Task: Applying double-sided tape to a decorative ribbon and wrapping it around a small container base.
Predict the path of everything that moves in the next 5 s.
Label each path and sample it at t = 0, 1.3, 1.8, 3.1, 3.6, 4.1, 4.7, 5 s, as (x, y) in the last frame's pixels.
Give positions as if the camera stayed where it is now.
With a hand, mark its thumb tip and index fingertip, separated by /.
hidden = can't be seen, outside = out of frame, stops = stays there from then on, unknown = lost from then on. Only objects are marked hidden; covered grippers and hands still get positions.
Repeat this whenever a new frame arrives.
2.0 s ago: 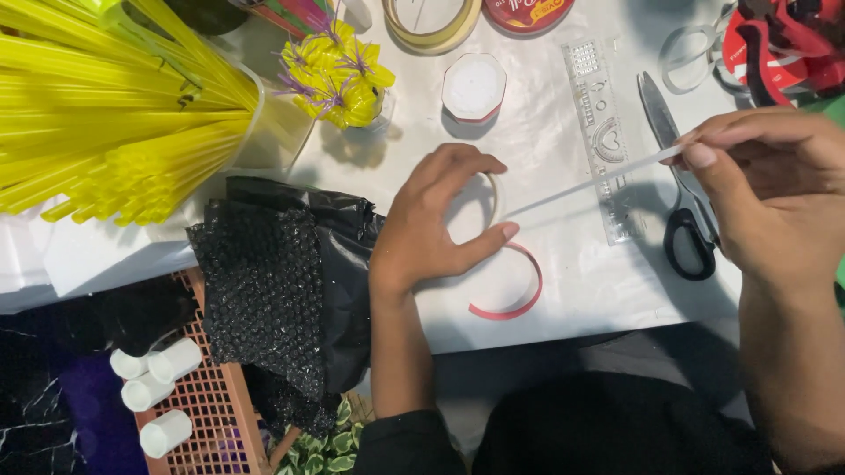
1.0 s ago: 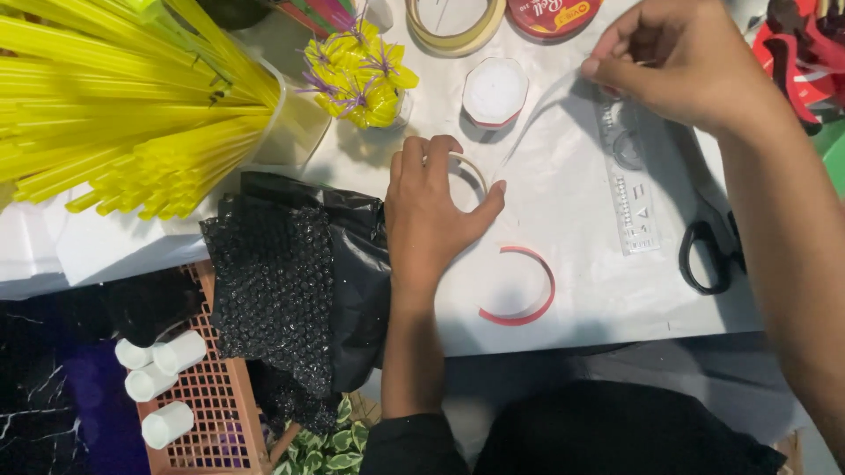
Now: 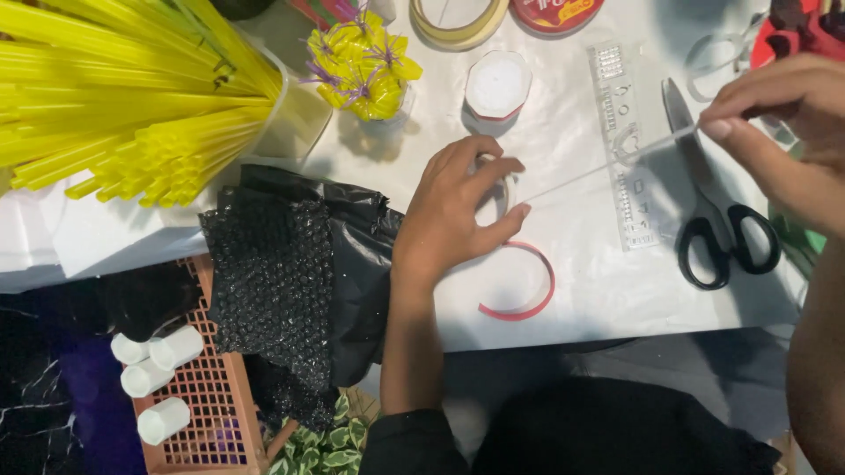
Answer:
thin white double-sided tape roll: (475, 197) (469, 189) (465, 195) (461, 191) (459, 188) (461, 190) stops
left hand: (525, 209)/(519, 171) (496, 206)/(494, 170) (495, 216)/(489, 167) (490, 208)/(487, 161) (486, 204)/(478, 155) (484, 208)/(484, 169) (482, 206)/(487, 172) (496, 214)/(497, 168)
right hand: (710, 122)/(719, 108) (690, 164)/(692, 162) (703, 155)/(706, 152) (715, 141)/(720, 136) (705, 138)/(710, 139) (697, 141)/(698, 140) (691, 147)/(695, 144) (689, 140)/(690, 139)

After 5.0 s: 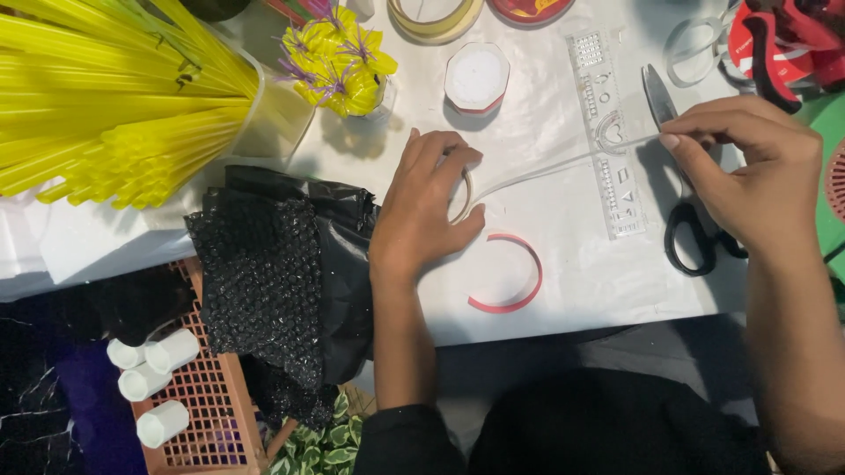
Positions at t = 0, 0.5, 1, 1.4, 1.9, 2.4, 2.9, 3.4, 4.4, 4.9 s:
thin white double-sided tape roll: (442, 187) (445, 187) (445, 187) (445, 187) (445, 187) (445, 187) (490, 185) (545, 181) (557, 162) (563, 151)
short red satin ribbon strip: (535, 280) (535, 280) (536, 277) (579, 290) (718, 211) (640, 187) (519, 185) (621, 195) (639, 326) (679, 271)
left hand: (479, 208)/(478, 162) (489, 205)/(495, 180) (493, 237)/(497, 233) (545, 299)/(557, 293) (691, 116)/(708, 81) (557, 77)/(578, 24) (470, 39)/outside (633, 90)/(668, 53) (652, 159)/(686, 134) (687, 200)/(718, 155)
right hand: (667, 128)/(668, 127) (658, 138)/(662, 135) (665, 136)/(669, 140) (672, 135)/(669, 141) (660, 159)/(666, 156) (718, 159)/(717, 157) (748, 126)/(716, 146) (788, 262)/(724, 156) (726, 246)/(711, 264) (759, 246)/(732, 205)

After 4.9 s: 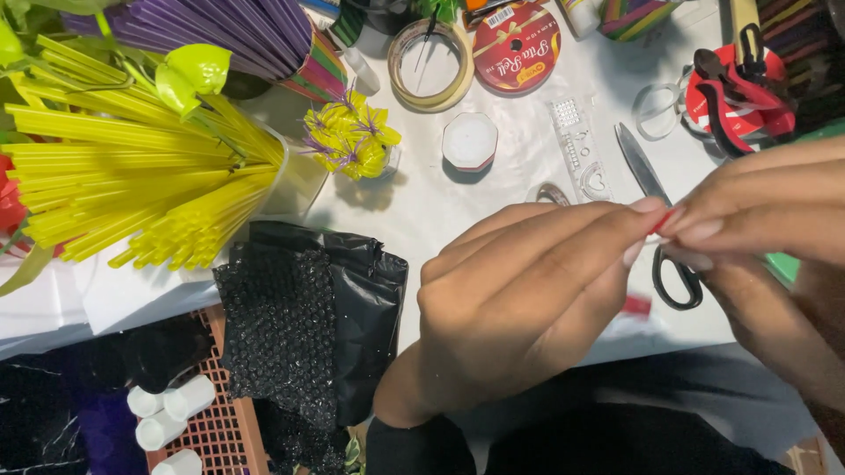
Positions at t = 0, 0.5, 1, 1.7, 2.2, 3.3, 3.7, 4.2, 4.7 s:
thin white double-sided tape roll: (548, 201) (565, 190) (560, 188) (569, 191) (568, 188) (562, 181) hidden hidden hidden
short red satin ribbon strip: (638, 301) (638, 264) (626, 282) (646, 243) (644, 232) (635, 247) (637, 248) (634, 250) (550, 259)
left hand: (630, 246)/(650, 213) (621, 213)/(638, 194) (619, 203)/(637, 178) (629, 206)/(645, 178) (618, 210)/(641, 188) (599, 211)/(634, 189) (613, 214)/(645, 189) (621, 220)/(650, 195) (611, 211)/(630, 196)
right hand: (709, 278)/(685, 244) (703, 240)/(687, 221) (638, 240)/(689, 225) (684, 207)/(682, 193) (735, 250)/(687, 205) (748, 249)/(682, 198) (719, 297)/(744, 239) (673, 231)/(750, 190) (682, 127)/(638, 95)

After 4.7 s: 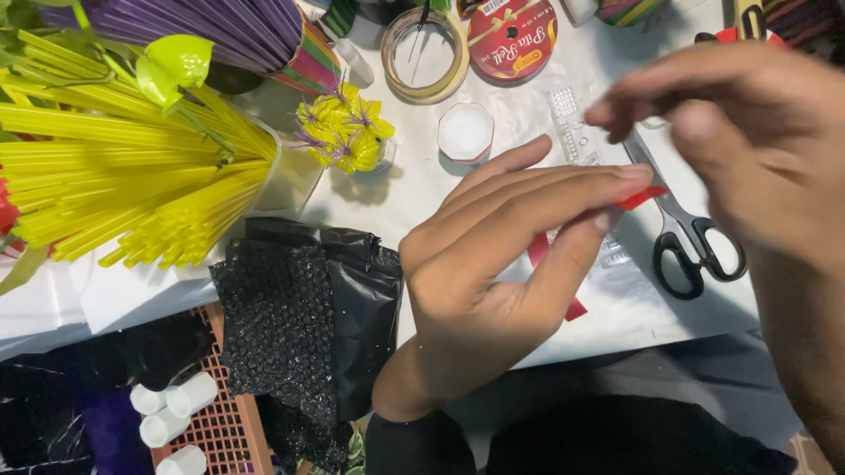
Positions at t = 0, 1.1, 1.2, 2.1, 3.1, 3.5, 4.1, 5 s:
thin white double-sided tape roll: hidden (585, 223) (587, 232) hidden (686, 322) (704, 303) (699, 279) (590, 178)
short red satin ribbon strip: (544, 253) (554, 222) (558, 215) (521, 270) (515, 256) (520, 254) stops
left hand: (607, 204)/(625, 188) (515, 144)/(535, 128) (510, 135)/(530, 115) (442, 245)/(440, 239) (515, 274)/(523, 266) (536, 263)/(521, 252) (542, 267)/(524, 246) (546, 264)/(522, 245)
right hand: (681, 114)/(636, 82) (547, 229)/(537, 194) (552, 241)/(536, 223) (641, 267)/(634, 286) (627, 271)/(622, 314) (639, 253)/(629, 288) (639, 223)/(626, 266) (511, 124)/(516, 170)

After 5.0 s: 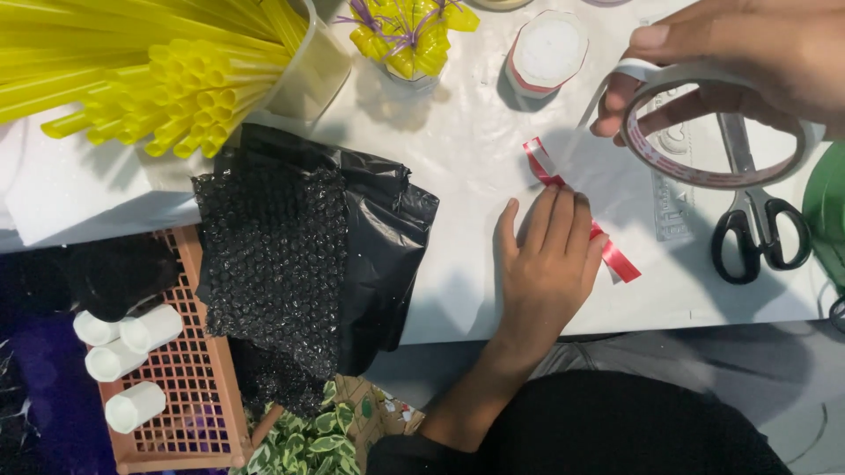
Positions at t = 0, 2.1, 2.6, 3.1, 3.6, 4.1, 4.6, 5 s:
thin white double-sided tape roll: (717, 128) hidden hidden hidden (763, 159) (765, 230) (795, 259) (726, 266)
short red satin ribbon strip: (581, 214) (585, 221) (587, 222) (593, 197) (600, 171) (592, 182) (585, 193) (602, 185)
left hand: (602, 229)/(581, 203) (608, 234)/(589, 207) (611, 235)/(592, 207) (538, 204)/(523, 187) (510, 167)/(506, 151) (499, 159)/(493, 139) (495, 155)/(496, 135) (510, 141)/(509, 113)

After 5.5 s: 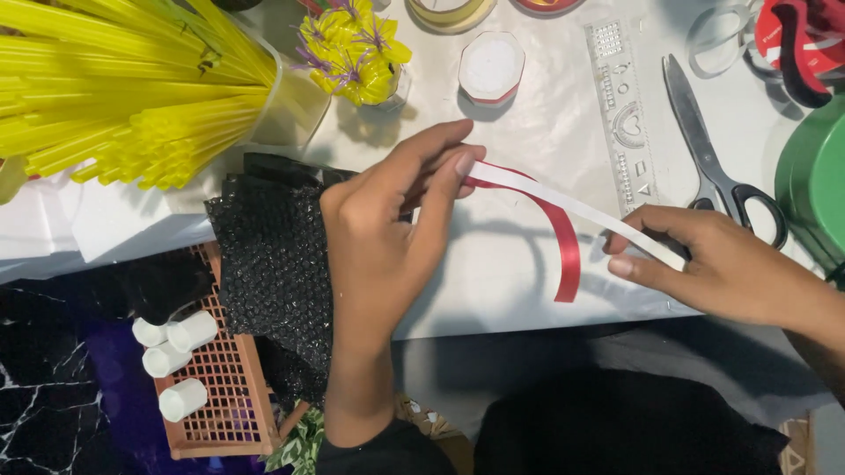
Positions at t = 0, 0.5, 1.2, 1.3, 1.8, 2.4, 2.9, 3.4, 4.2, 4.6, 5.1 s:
thin white double-sided tape roll: (663, 255) (666, 239) (637, 298) (638, 299) (659, 285) (667, 297) (649, 295) (624, 298) (617, 302) stops
short red satin ribbon strip: (553, 212) (610, 244) (674, 290) (665, 288) (627, 252) (598, 266) (566, 235) (540, 218) (521, 210) stops
left hand: (459, 158)/(465, 131) (507, 188)/(513, 151) (589, 221)/(617, 157) (592, 218)/(619, 161) (544, 183)/(558, 142) (538, 174)/(546, 134) (535, 169)/(540, 131) (511, 151)/(519, 112) (484, 137)/(494, 103) (486, 133)/(494, 101) (488, 131)/(493, 102)
right hand: (615, 259)/(608, 257) (633, 245)/(614, 208) (649, 329)/(633, 282) (638, 299)/(614, 274) (662, 277)/(646, 259) (656, 308)/(647, 289) (632, 283)/(608, 266) (598, 277)/(584, 248) (597, 285)/(569, 266) (611, 281)/(579, 261) (599, 289)/(586, 268)

